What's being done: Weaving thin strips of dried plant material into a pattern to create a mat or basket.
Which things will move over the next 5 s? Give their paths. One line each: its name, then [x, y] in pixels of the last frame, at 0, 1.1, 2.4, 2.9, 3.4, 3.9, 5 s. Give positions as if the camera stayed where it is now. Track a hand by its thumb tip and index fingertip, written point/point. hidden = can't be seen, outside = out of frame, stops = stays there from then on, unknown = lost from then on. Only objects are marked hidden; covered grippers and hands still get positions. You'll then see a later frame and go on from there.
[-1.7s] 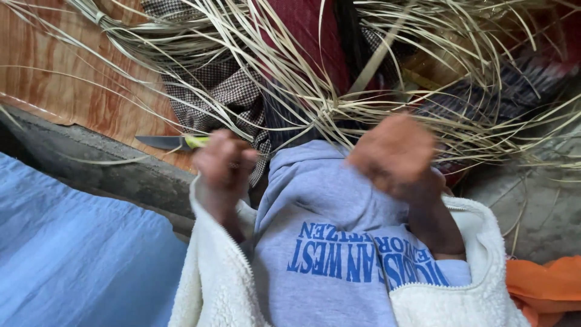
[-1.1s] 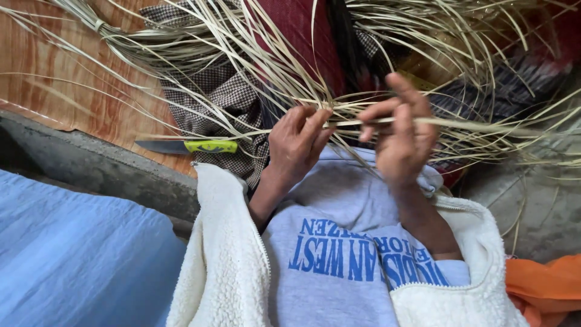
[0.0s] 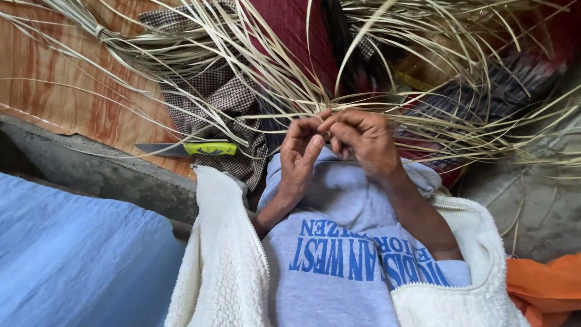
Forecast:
woven bunch of dried strips: [325, 109] [325, 109] [325, 109] [319, 112] [312, 113] stops
single dried plant strip: [350, 53] [286, 141] [242, 117] hidden hidden hidden hidden
left hand: [323, 135]/[320, 128] [229, 88]/[245, 79] [71, 95]/[54, 75] [238, 84]/[231, 72] [306, 121]/[303, 122] [312, 120]/[309, 120] [311, 120]/[308, 124]
right hand: [335, 126]/[326, 129] [340, 189]/[336, 191] [384, 171]/[383, 164] [328, 113]/[329, 118] [314, 117]/[321, 114] [313, 115]/[321, 113] [323, 119]/[315, 113]

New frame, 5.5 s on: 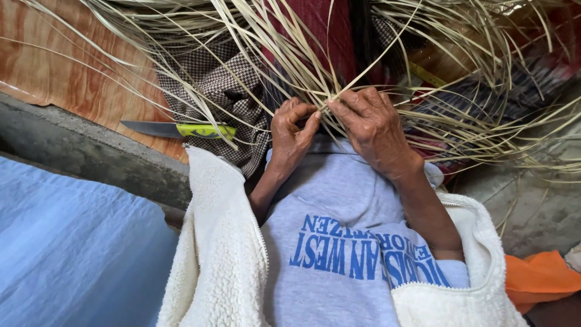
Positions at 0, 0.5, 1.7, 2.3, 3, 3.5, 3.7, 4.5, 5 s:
woven bunch of dried strips: [325, 104] [323, 103] [336, 107] [337, 105] [339, 105] [341, 107] [341, 107] [337, 109] [343, 112]
left hand: [321, 113]/[320, 114] [325, 114]/[320, 120] [328, 114]/[330, 116] [326, 114]/[327, 115] [328, 115]/[328, 118] [332, 116]/[330, 119] [336, 122]/[328, 122] [334, 119]/[327, 122] [334, 116]/[333, 116]
right hand: [338, 111]/[331, 106] [316, 108]/[320, 102] [331, 147]/[340, 149] [337, 126]/[339, 123] [335, 123]/[345, 120] [333, 124]/[342, 133] [328, 139]/[331, 130] [322, 119]/[335, 117] [345, 137]/[349, 130]

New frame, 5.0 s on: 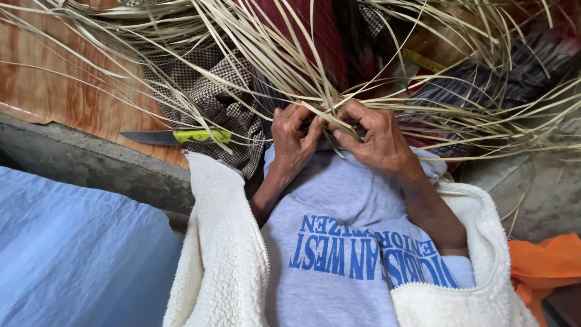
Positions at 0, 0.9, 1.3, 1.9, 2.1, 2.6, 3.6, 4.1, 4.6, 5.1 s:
woven bunch of dried strips: [330, 109] [330, 105] [327, 103] [325, 103] [325, 104] [324, 101] [322, 100] [320, 109] [319, 116] [321, 110]
left hand: [323, 114]/[323, 113] [321, 112]/[315, 118] [320, 110]/[321, 113] [330, 111]/[322, 118] [326, 109]/[320, 114] [324, 107]/[324, 109] [315, 96]/[313, 97] [294, 79]/[299, 84] outside [315, 109]/[301, 117]
right hand: [334, 135]/[337, 128] [332, 125]/[342, 123] [333, 123]/[334, 123] [320, 114]/[323, 113] [339, 132]/[342, 119] [434, 95]/[552, 11] [324, 133]/[340, 119] [336, 125]/[340, 132] [335, 124]/[340, 136] [335, 127]/[338, 131]

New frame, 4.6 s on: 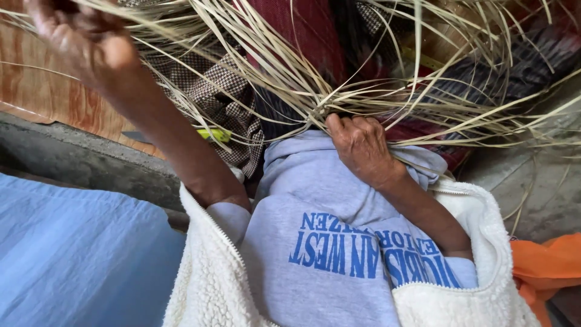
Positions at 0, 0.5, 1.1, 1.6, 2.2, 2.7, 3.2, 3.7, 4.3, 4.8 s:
woven bunch of dried strips: [318, 114] [320, 108] [321, 99] [315, 104] [315, 106] [317, 106] [324, 109] stops
single dried plant strip: hidden hidden hidden hidden hidden hidden [518, 66] [412, 169] [395, 112] [377, 55]
left hand: [66, 0]/outside [313, 107]/[301, 115] [322, 101]/[311, 116] [304, 103]/[305, 112] [305, 101]/[307, 112] [301, 105]/[299, 106] [384, 119]/[393, 95] [418, 153]/[427, 140] [231, 177]/[232, 174] outside
right hand: [335, 122]/[340, 133] [334, 125]/[337, 129] [471, 199]/[476, 151] [533, 66]/[535, 66] [526, 33]/[526, 25] [537, 13]/[515, 20] [561, 100]/[538, 103] [487, 125]/[393, 97] [469, 93]/[435, 104] [443, 99]/[445, 96]

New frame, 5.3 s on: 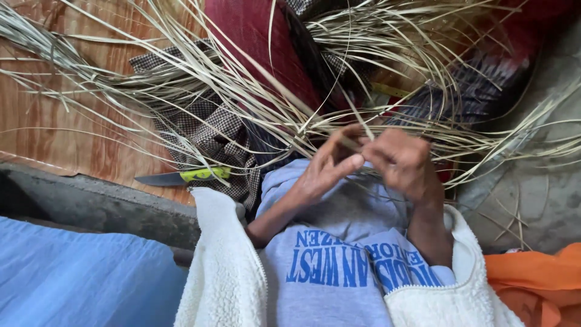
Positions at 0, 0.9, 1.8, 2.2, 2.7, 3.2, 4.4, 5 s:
single dried plant strip: [359, 118] [300, 191] [345, 276] [299, 164] [306, 164] [308, 168] [317, 152] hidden
left hand: [359, 159]/[363, 126] [310, 159]/[300, 151] [291, 310]/[296, 305] [205, 103]/[228, 102] [194, 75]/[213, 73] [192, 76]/[209, 74] [234, 133]/[192, 123] [299, 139]/[294, 136]
right hand: [364, 152]/[368, 152] [373, 273]/[367, 264] [395, 286]/[394, 277] [397, 222]/[394, 212] [421, 240]/[416, 236] [428, 249]/[419, 244] [333, 139]/[337, 131] [299, 133]/[305, 131]

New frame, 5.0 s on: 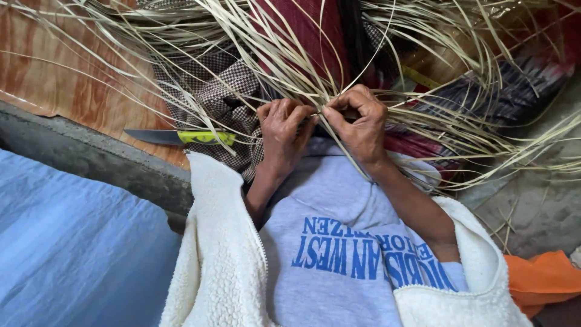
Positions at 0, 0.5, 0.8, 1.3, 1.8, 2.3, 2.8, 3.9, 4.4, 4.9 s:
woven bunch of dried strips: [321, 105] [323, 105] [326, 107] [321, 116] [320, 116] [320, 117] [320, 118] [323, 117] [331, 125] [333, 116]
left hand: [320, 116]/[316, 112] [321, 111]/[318, 111] [319, 114]/[315, 114] [314, 118]/[309, 123] [316, 121]/[311, 125] [315, 117]/[311, 124] [318, 123]/[314, 127] [321, 120]/[316, 125] [323, 127]/[320, 129] [325, 118]/[321, 125]
right hand: [323, 109]/[330, 109] [325, 105]/[329, 105] [338, 99]/[340, 96] [520, 84]/[521, 93] [323, 113]/[320, 115] [329, 131]/[321, 114] [316, 122]/[322, 122] [324, 121]/[328, 123] [379, 78]/[371, 76] [360, 122]/[355, 98]

